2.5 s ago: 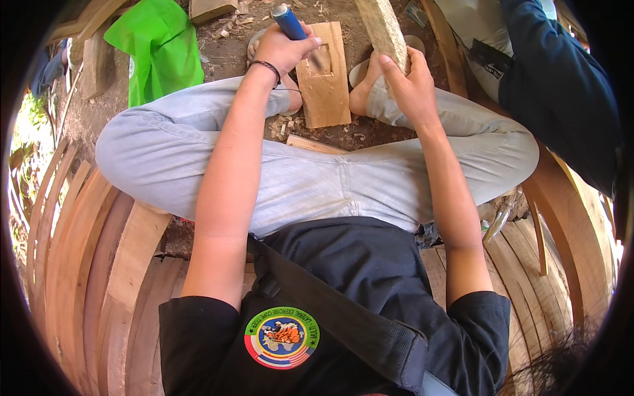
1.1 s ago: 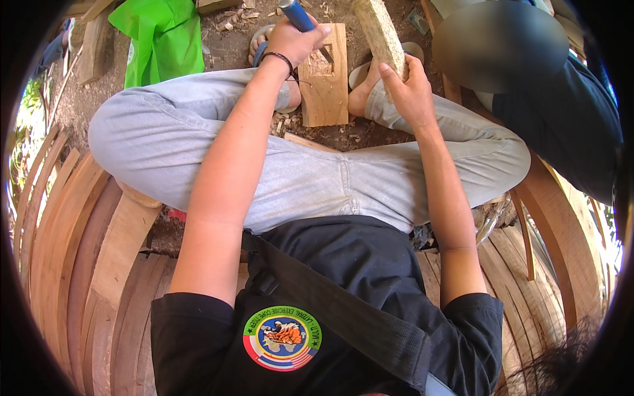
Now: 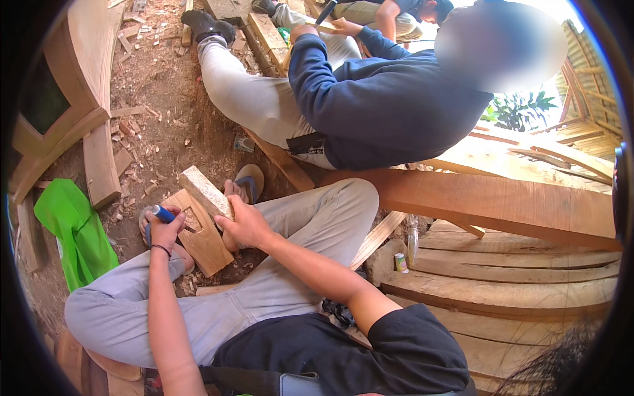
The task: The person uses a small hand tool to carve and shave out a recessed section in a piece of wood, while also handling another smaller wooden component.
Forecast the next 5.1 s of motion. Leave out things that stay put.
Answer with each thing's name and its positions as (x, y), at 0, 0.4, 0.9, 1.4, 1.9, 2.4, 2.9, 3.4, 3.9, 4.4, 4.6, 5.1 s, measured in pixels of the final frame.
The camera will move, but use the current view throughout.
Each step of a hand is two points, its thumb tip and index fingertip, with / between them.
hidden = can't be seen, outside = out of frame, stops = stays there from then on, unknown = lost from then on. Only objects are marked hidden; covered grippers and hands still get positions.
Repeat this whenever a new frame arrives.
blue-handled chisel: (171, 219) (170, 211) (178, 211) (197, 227) (194, 235) (188, 222) (183, 211) (181, 202) (183, 199) (174, 193) (171, 190) (181, 190)
wooden striking stick: (208, 194) (210, 190) (211, 191) (206, 184) (200, 219) (237, 184) (220, 205) (218, 222) stops
left hand: (179, 215)/(174, 212) (182, 209)/(175, 203) (192, 211)/(186, 207) (208, 226)/(201, 226) (212, 232)/(203, 230) (200, 219)/(189, 224) (193, 210)/(186, 217) (193, 198)/(185, 204) (191, 201)/(185, 201) (182, 192)/(176, 193) (181, 192)/(174, 194) (186, 195)/(181, 186)
right hand: (216, 219)/(227, 199) (219, 213)/(228, 196) (221, 212)/(230, 195) (235, 219)/(236, 189) (232, 244)/(240, 222) (242, 203)/(254, 194) (231, 223)/(238, 204) (234, 237)/(236, 220) (236, 244)/(234, 218) (235, 242)/(233, 216) (234, 240)/(231, 214) (238, 236)/(229, 209)

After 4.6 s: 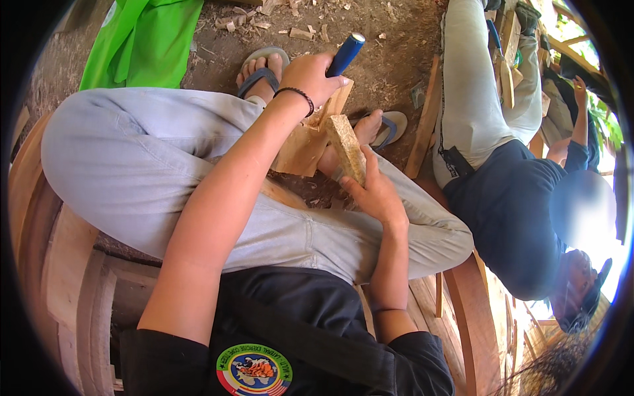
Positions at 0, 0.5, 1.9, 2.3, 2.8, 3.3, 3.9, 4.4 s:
blue-handled chisel: (336, 66) (335, 82) (351, 72) (347, 62) (349, 62) (294, 73) (310, 96) (326, 111)
wooden striking stick: (347, 148) (350, 146) (422, 34) (401, 44) (425, 26) (393, 108) (343, 110) (348, 113)
left hand: (347, 82)/(332, 71) (348, 89)/(346, 71) (356, 87)/(357, 67) (353, 80)/(348, 62) (352, 82)/(347, 65) (310, 68)/(299, 64) (308, 79)/(292, 74) (321, 92)/(302, 78)
right hand: (348, 178)/(365, 149) (352, 175)/(367, 142) (435, 45)/(432, 31) (419, 42)/(416, 33) (406, 27)/(405, 20) (395, 118)/(400, 96) (352, 133)/(349, 114) (351, 133)/(355, 112)

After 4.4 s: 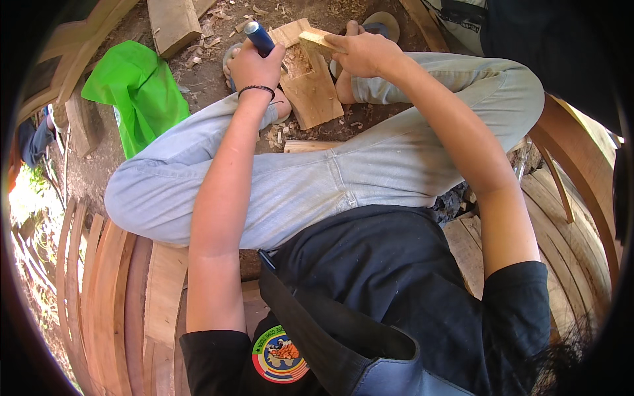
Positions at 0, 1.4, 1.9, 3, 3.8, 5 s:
blue-handled chisel: (266, 46) (252, 42) (256, 44) (247, 41) (247, 44) hidden
wooden striking stick: (322, 43) (301, 28) (305, 25) (333, 24) (324, 28) (292, 43)
left hand: (281, 44)/(263, 47) (224, 50)/(230, 66) (234, 10)/(232, 16) (249, 20)/(236, 21) (260, 24)/(244, 25) (294, 32)/(278, 23)
right hand: (337, 54)/(329, 38) (295, 21)/outside (308, 29)/(312, 16) (332, 26)/(335, 14) (324, 29)/(325, 16) (335, 43)/outside

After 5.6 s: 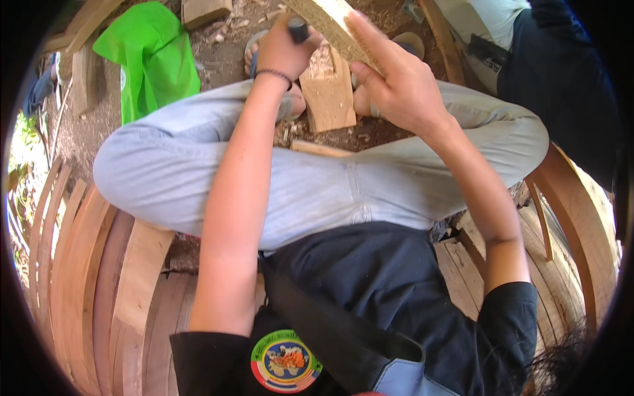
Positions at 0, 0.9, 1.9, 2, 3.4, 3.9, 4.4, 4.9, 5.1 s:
blue-handled chisel: (299, 34) (283, 33) (307, 26) (297, 25) outside outside outside (206, 12) (190, 26)
wooden striking stick: (335, 27) (396, 35) (337, 5) (349, 6) (386, 32) stops
wooden board with carved recess: (327, 84) (327, 84) (327, 84) (327, 84) (327, 84) (331, 76) (324, 75) outside outside
left hand: (324, 30)/(306, 23) (300, 20)/(283, 21) (327, 27)/(309, 16) (318, 25)/(300, 17) outside outside/(240, 0) outside outside/(209, 11) (197, 7)/(189, 19)
right hand: (368, 52)/(372, 7) (397, 41)/(403, 22) (374, 28)/outside (372, 25)/outside (332, 85)/(341, 57) (332, 71)/(350, 60) (330, 67)/(348, 47) outside outside

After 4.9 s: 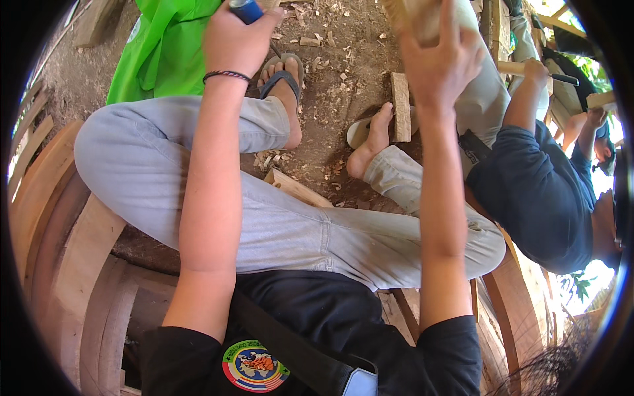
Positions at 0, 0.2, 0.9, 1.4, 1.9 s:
blue-handled chisel: (252, 16) (229, 21) (251, 14) stops
wooden board with carved recess: (414, 15) (399, 25) (398, 40) (391, 75) (325, 110)
left hand: (272, 11)/(254, 15) (246, 6)/(230, 13) outside outside outside
right hand: (404, 27)/outside (376, 29)/outside (407, 34)/outside (411, 69)/(418, 47) (360, 96)/(374, 81)

